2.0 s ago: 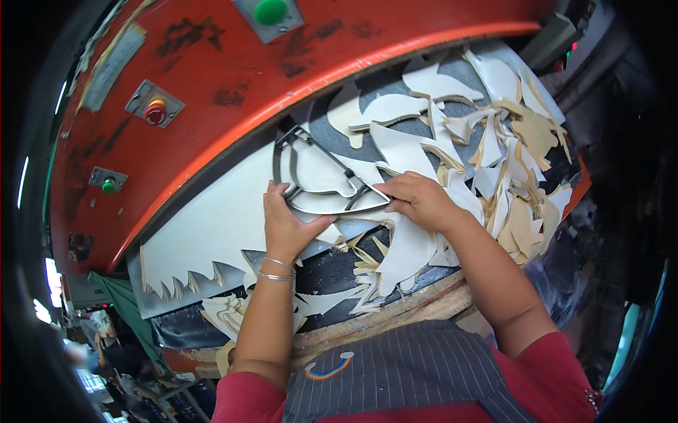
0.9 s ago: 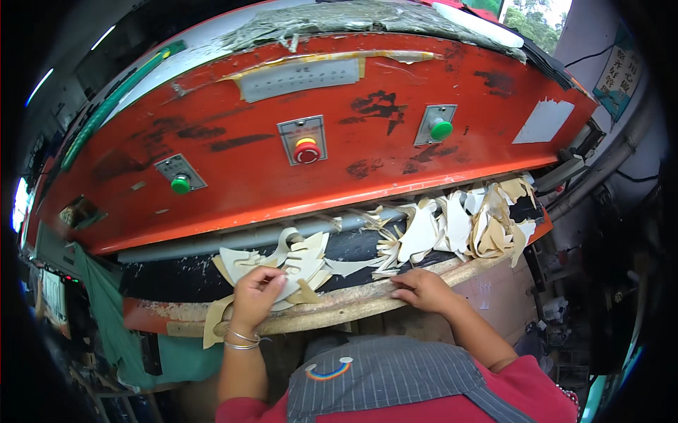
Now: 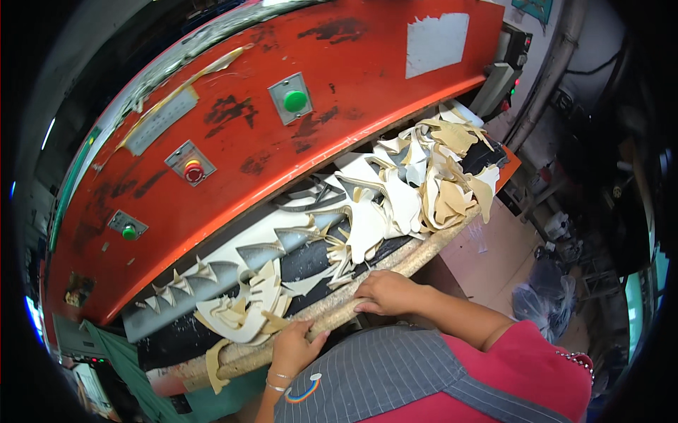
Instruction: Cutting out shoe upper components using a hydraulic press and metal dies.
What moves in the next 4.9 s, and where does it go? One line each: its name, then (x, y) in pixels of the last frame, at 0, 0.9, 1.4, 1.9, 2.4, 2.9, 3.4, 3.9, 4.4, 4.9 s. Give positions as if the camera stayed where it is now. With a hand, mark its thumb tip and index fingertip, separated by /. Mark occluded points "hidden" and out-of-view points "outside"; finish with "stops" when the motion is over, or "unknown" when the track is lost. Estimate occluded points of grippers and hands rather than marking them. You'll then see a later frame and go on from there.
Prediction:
black metal cutting die: (312, 197) (301, 189) (301, 194) (296, 198) (292, 199) (291, 199) (295, 196) (304, 198) (299, 200) (296, 203)
left hand: (325, 336)/(311, 325) (295, 224)/(278, 215) (296, 230)/(274, 218) (291, 234)/(269, 220) (286, 231)/(267, 217) (284, 230)/(264, 215) (292, 226)/(271, 215) (301, 223)/(280, 218) (293, 225)/(275, 218) (292, 227)/(273, 218)
right hand: (357, 307)/(359, 294) (335, 209)/(332, 198) (335, 217)/(328, 205) (331, 225)/(324, 207) (322, 228)/(319, 205) (320, 227)/(316, 204) (328, 210)/(324, 201) (346, 203)/(340, 196) (342, 206)/(335, 200) (341, 209)/(334, 203)

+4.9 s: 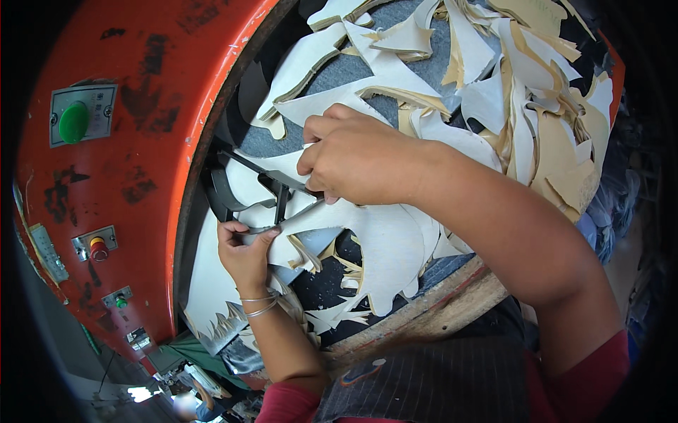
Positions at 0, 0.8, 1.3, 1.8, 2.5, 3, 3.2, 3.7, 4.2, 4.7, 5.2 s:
black metal cutting die: (262, 195) (269, 184) (277, 181) hidden hidden hidden hidden (253, 246) (270, 225) (280, 203) (517, 184)
sliding press table with wooden front edge: (321, 286) (321, 286) (321, 286) (321, 286) (321, 286) (305, 299) (302, 296) (317, 310) (325, 329) stops
left hand: (277, 229)/(245, 231) (281, 220)/(251, 225) (256, 260)/(213, 235) (190, 384)/(192, 379) (167, 409)/(179, 405) (365, 361)/(356, 352) (355, 356)/(347, 346) (355, 372)/(346, 354) (257, 240)/(239, 227) (262, 235)/(244, 224) (260, 230)/(243, 220)
right hand: (336, 190)/(320, 179) (343, 190)/(327, 177) (346, 189)/(323, 157) (251, 359)/(196, 320) outside/(150, 412) (401, 327)/(388, 322) (393, 316)/(382, 314) (380, 345)/(374, 323) (272, 246)/(266, 222) (260, 198)/(282, 169) (583, 153)/(527, 126)

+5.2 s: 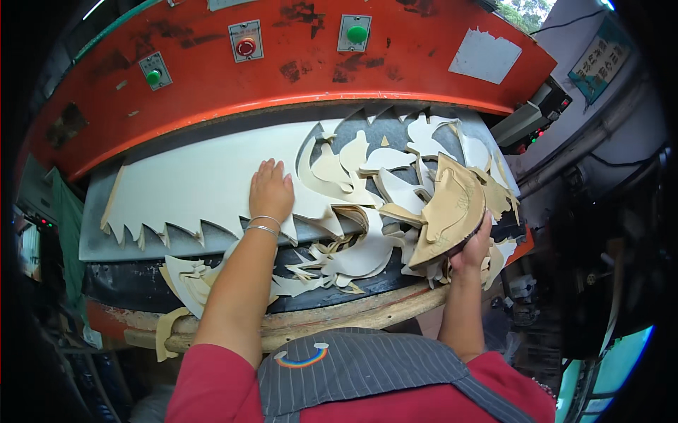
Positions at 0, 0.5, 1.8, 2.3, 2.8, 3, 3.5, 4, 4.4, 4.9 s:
black metal cutting die: (456, 215) (495, 208) (451, 219) (451, 219) (451, 219) (451, 219) (455, 198) (366, 261) (336, 284) (351, 282)
thin curved white cut piece: (312, 178) (312, 178) (308, 158) (577, 197) (367, 254) (304, 283) (215, 316) stops
thick stack of curved white cut pieces: (450, 211) (486, 210) (443, 225) (443, 225) hidden hidden hidden (378, 243) (331, 279) (328, 287)
left hand: (287, 177)/(278, 163) (300, 185)/(293, 169) (294, 182)/(281, 154) (292, 182)/(285, 153) (368, 242)/(370, 230) (294, 254)/(306, 252) (218, 263)/(199, 246) (371, 303)/(375, 259) (357, 340)/(350, 289) (380, 344)/(365, 297)
right hand: (488, 212)/(466, 197) (497, 231)/(498, 229) (286, 161)/(299, 163) (593, 185)/(588, 186) (378, 265)/(377, 259) (433, 225)/(447, 197) (453, 238)/(469, 205) (396, 302)/(405, 229) (357, 331)/(355, 250) (347, 324)/(349, 250)

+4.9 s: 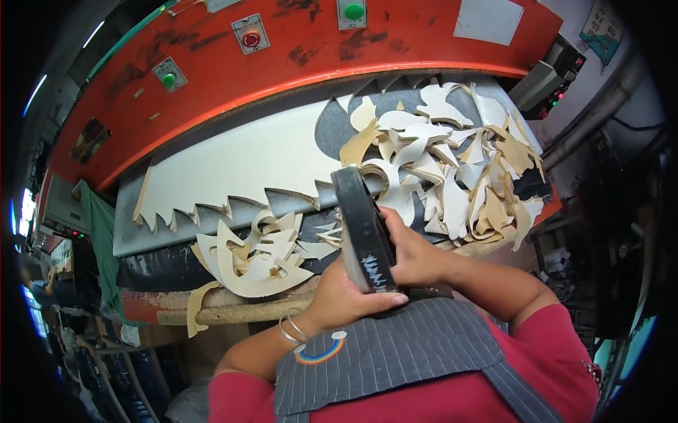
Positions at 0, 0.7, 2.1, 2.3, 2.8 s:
black metal cutting die: (367, 235) (382, 239) (447, 212) (433, 205) (467, 192)
thick stack of curved white cut pieces: (353, 254) (373, 261) (331, 298) (306, 261) (137, 325)
left hand: (400, 301)/(385, 253) (390, 290)/(393, 271) (339, 310)/(351, 293) (296, 261)/(324, 257) (109, 326)/(119, 314)
right hand: (367, 282)/(367, 209) (395, 293)/(366, 235) (428, 276)/(407, 231) (427, 255)/(408, 206) (468, 208)/(468, 176)

